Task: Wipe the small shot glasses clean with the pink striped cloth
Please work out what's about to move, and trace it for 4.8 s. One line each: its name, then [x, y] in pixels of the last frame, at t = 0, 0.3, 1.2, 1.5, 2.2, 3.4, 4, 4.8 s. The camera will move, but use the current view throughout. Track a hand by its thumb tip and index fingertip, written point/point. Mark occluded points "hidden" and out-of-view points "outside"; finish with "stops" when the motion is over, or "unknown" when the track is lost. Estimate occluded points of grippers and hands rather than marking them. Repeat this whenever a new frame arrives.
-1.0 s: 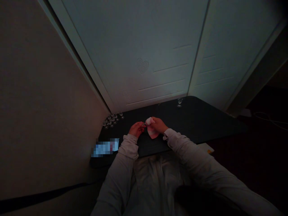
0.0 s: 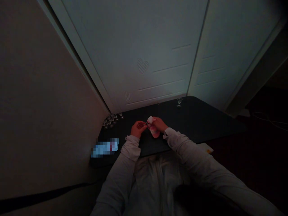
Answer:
left hand: [147, 127]/[143, 123] [141, 122]/[146, 126] [145, 126]/[145, 125] [147, 128]/[144, 125] [139, 121]/[146, 125] [145, 125]/[142, 125] stops

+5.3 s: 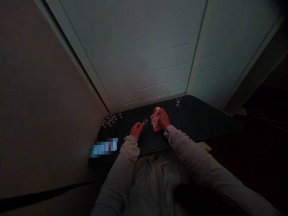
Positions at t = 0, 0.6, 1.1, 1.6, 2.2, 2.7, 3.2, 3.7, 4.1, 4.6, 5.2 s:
pink striped cloth: [152, 126] [153, 126] [152, 132] [152, 132] [152, 129] [152, 132] stops

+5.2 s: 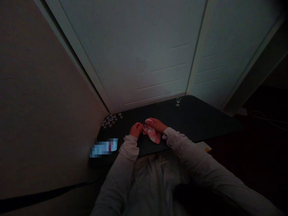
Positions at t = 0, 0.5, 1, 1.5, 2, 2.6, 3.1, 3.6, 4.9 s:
pink striped cloth: [152, 132] [152, 129] [151, 131] [151, 132] [145, 124] [145, 126] [143, 128] [149, 120] [145, 122]
small clear shot glass: [145, 125] [144, 124] [140, 121] [141, 121] [129, 118] [126, 118] [128, 118] [128, 118] hidden
left hand: [143, 125]/[142, 128] [141, 123]/[141, 127] [136, 121]/[136, 125] [137, 122]/[137, 123] [128, 121]/[129, 123] [125, 121]/[127, 123] [128, 121]/[129, 123] [127, 121]/[129, 123] [137, 121]/[137, 124]
right hand: [147, 123]/[148, 125] [152, 119]/[151, 115] [148, 122]/[147, 124] [150, 123]/[147, 123] [154, 115]/[153, 113] [152, 119]/[150, 116] [148, 130]/[144, 124] [158, 114]/[161, 110] [151, 115]/[144, 121]

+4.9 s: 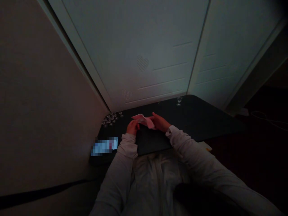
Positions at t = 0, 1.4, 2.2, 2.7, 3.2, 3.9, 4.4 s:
pink striped cloth: [145, 121] [148, 122] [149, 124] stops
left hand: [138, 120]/[138, 123] [146, 125]/[146, 123] [145, 124]/[145, 123] [144, 123]/[145, 126] [145, 123]/[146, 125] stops
right hand: [152, 114]/[144, 120] [149, 120]/[151, 121] [148, 122]/[148, 119] [147, 121]/[149, 123] [148, 121]/[149, 122] [148, 119]/[150, 122] [151, 117]/[151, 122]

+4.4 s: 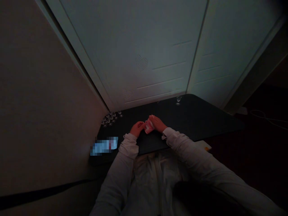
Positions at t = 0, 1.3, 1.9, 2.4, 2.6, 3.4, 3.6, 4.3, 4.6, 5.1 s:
left hand: [146, 124]/[145, 124] [144, 122]/[145, 124] [139, 120]/[141, 123] [140, 121]/[142, 123] [140, 121]/[142, 123] [140, 120]/[141, 123] [140, 120]/[141, 122] [140, 120]/[141, 123] [140, 121]/[142, 122] [141, 122]/[143, 122]
right hand: [150, 117]/[150, 121] [152, 116]/[147, 119] [149, 123]/[149, 122] [151, 124]/[146, 118] [151, 124]/[146, 120] [149, 124]/[147, 123] [150, 124]/[147, 122] [150, 124]/[146, 123] stops

